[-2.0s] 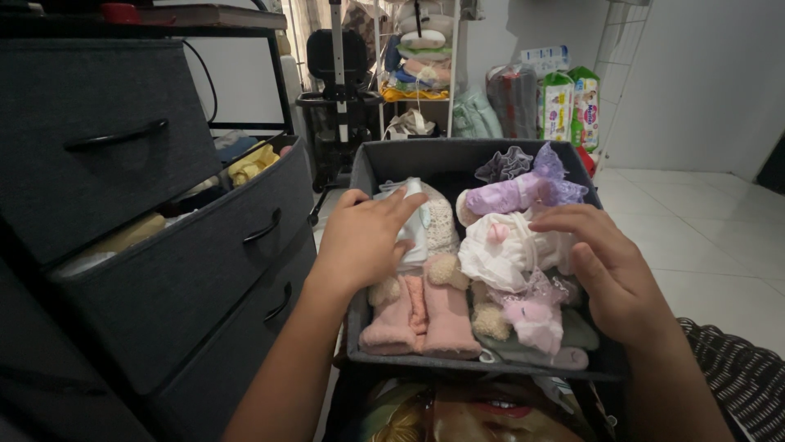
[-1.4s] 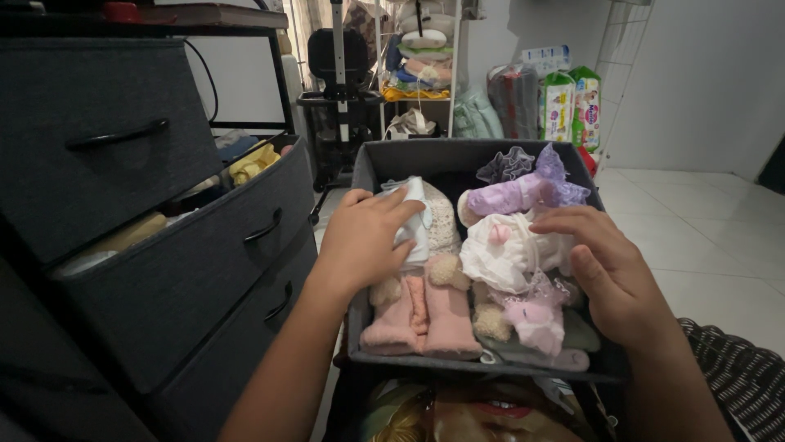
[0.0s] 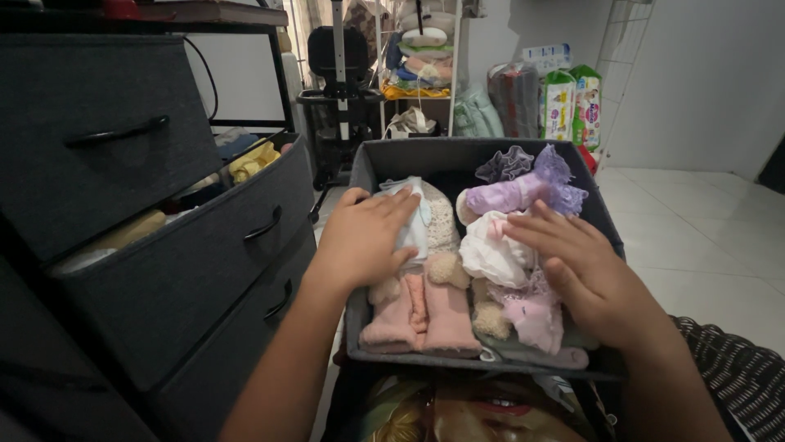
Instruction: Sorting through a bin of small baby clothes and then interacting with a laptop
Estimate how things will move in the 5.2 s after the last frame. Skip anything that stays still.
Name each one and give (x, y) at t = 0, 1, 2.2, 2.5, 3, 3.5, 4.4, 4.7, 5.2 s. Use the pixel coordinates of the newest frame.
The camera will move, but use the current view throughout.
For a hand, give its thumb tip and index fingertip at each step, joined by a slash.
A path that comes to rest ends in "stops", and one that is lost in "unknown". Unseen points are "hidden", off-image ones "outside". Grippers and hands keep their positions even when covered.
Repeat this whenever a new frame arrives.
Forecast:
left hand: (413, 250)/(417, 196) (409, 250)/(414, 215) (427, 230)/(436, 205) (416, 212)/(431, 193) (406, 208)/(422, 180) (410, 212)/(425, 185) (433, 244)/(433, 208) stops
right hand: (544, 257)/(504, 227) (553, 261)/(513, 229) (631, 244)/(558, 200) (629, 242)/(559, 200) (628, 242)/(559, 199) (628, 242)/(557, 201) (605, 243)/(552, 208) (589, 241)/(549, 209) (549, 257)/(542, 211)

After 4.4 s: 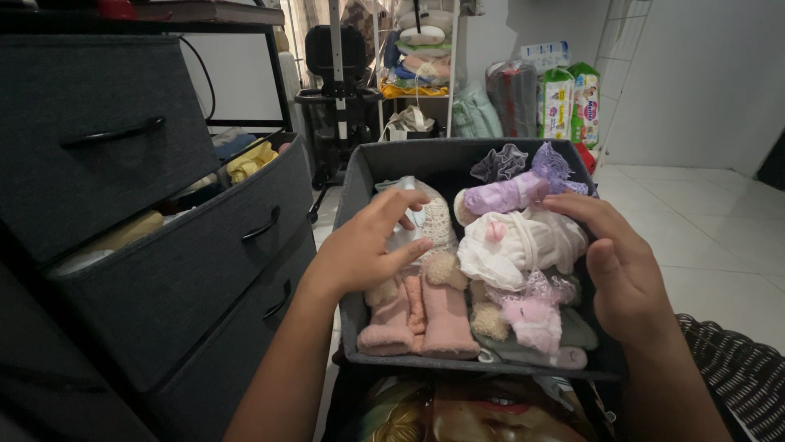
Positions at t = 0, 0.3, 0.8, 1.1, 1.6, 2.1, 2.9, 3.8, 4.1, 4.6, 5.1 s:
purple lace-trimmed baby socks: (520, 190) (520, 190) (520, 190) (520, 190) (520, 190) (520, 190) (540, 188) (542, 173) (545, 164) (483, 127) (439, 152)
left hand: (429, 244)/(429, 208) (428, 246)/(431, 212) (428, 246)/(431, 212) (428, 246)/(430, 213) (427, 246)/(430, 215) (430, 248)/(433, 217) (507, 201)/(501, 189) (501, 166)/(505, 167) (497, 160)/(498, 158) (434, 139)/(434, 135) (397, 151)/(396, 153)
right hand: (600, 242)/(548, 207) (584, 240)/(545, 208) (545, 256)/(538, 211) (550, 261)/(536, 212) (554, 258)/(538, 207) (549, 256)/(546, 199) (551, 252)/(556, 193) (528, 266)/(524, 231) (529, 264)/(526, 219) stops

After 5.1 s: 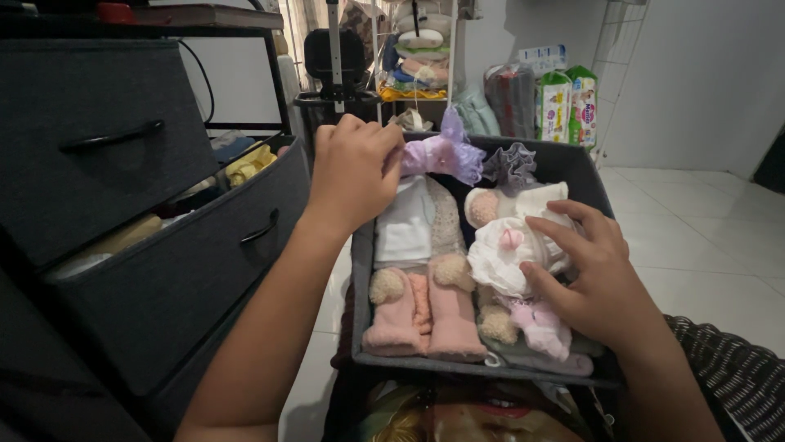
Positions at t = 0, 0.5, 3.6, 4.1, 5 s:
purple lace-trimmed baby socks: (439, 155) (426, 170) (445, 250) stops
white baby garment with pink bow: (510, 253) (510, 253) (510, 253) (525, 251) (525, 191)
left hand: (397, 154)/(395, 155) (386, 167)/(390, 160) (477, 261)/(493, 260) (510, 253)/(502, 223) (493, 197)/(496, 168)
right hand: (528, 269)/(526, 225) (527, 271)/(525, 226) (526, 270)/(528, 219) (533, 266)/(534, 216) (554, 253)/(563, 192)

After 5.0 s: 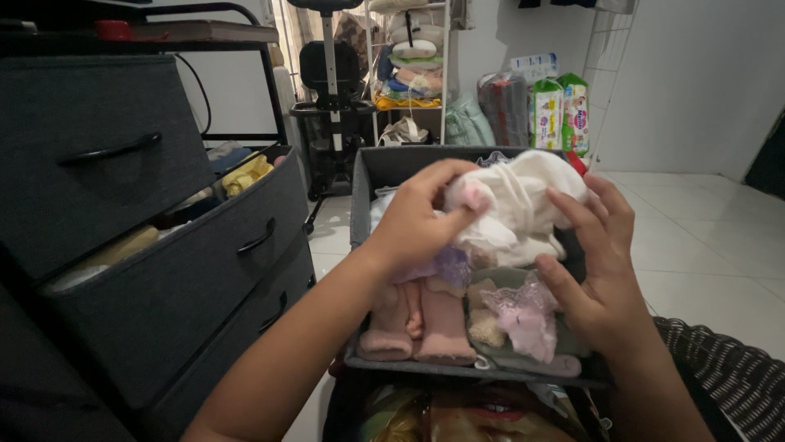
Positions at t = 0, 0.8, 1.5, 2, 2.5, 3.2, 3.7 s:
white baby garment with pink bow: (513, 200) (425, 181) (426, 202) (426, 203) (427, 199) (416, 194) (416, 194)
pink lace-trimmed baby socks: (525, 322) (525, 322) (525, 322) (525, 322) (525, 322) (539, 326) (528, 299)
left hand: (482, 206)/(485, 178) (391, 185)/(388, 145) (383, 203)/(400, 192) (378, 211)/(395, 198) (395, 234)/(443, 208) (506, 334)/(560, 326) (497, 300)/(525, 294)
right hand: (542, 260)/(550, 200) (534, 268)/(536, 207) (547, 262)/(535, 211) (545, 262)/(531, 215) (544, 263)/(526, 219) (560, 261)/(539, 216) (564, 261)/(542, 217)

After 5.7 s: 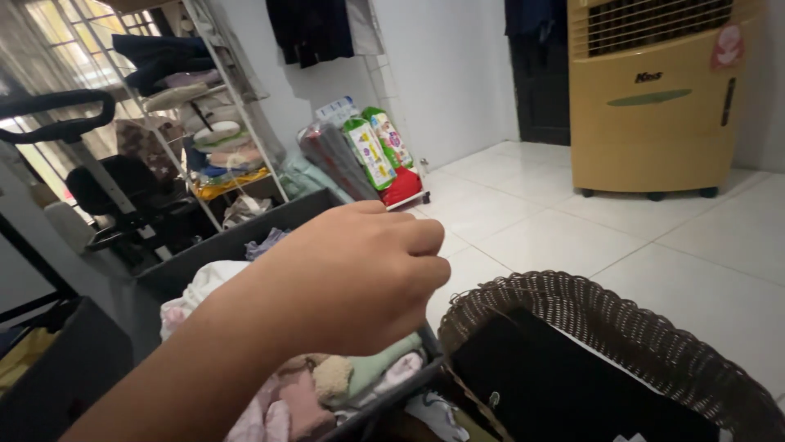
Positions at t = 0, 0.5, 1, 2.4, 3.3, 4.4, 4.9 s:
black laptop: hidden hidden (598, 149) (399, 251) (399, 254) (402, 222) (492, 210)
left hand: (421, 291)/(401, 297) (433, 235)/(422, 245) (467, 34)/(432, 33) (247, 96)/(262, 96) (249, 97)/(263, 105) (246, 59)/(259, 77) (331, 40)/(318, 84)

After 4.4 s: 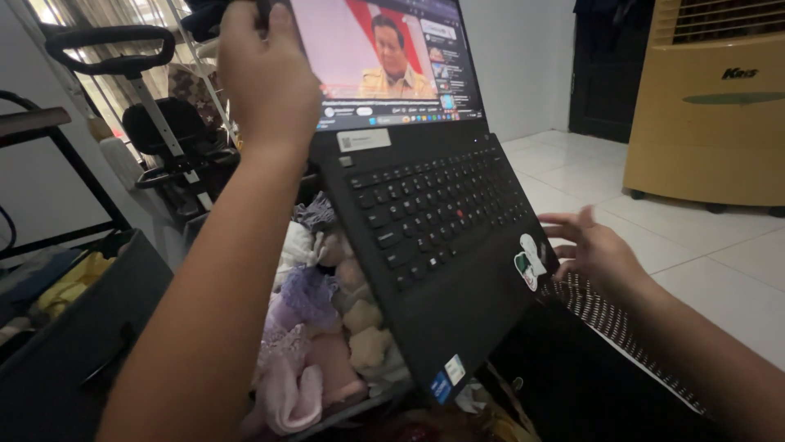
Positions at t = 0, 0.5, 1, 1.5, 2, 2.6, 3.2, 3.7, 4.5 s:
black laptop: (427, 188) (519, 178) (468, 198) (457, 197) (454, 198) (454, 201) (445, 195) (427, 202) (415, 217)
left hand: (274, 7)/(286, 28) outside/(354, 31) outside/(329, 13) (304, 15)/(317, 37) (302, 18)/(316, 37) (303, 16)/(316, 39) (305, 5)/outside (309, 24)/outside (315, 46)/(313, 67)
right hand: (593, 202)/(542, 218) (630, 173)/(611, 208) (585, 227)/(601, 185) (521, 336)/(499, 323) (509, 350)/(502, 314) (502, 340)/(505, 310) (525, 333)/(532, 294) (508, 323)/(523, 278) (509, 322)/(515, 286)

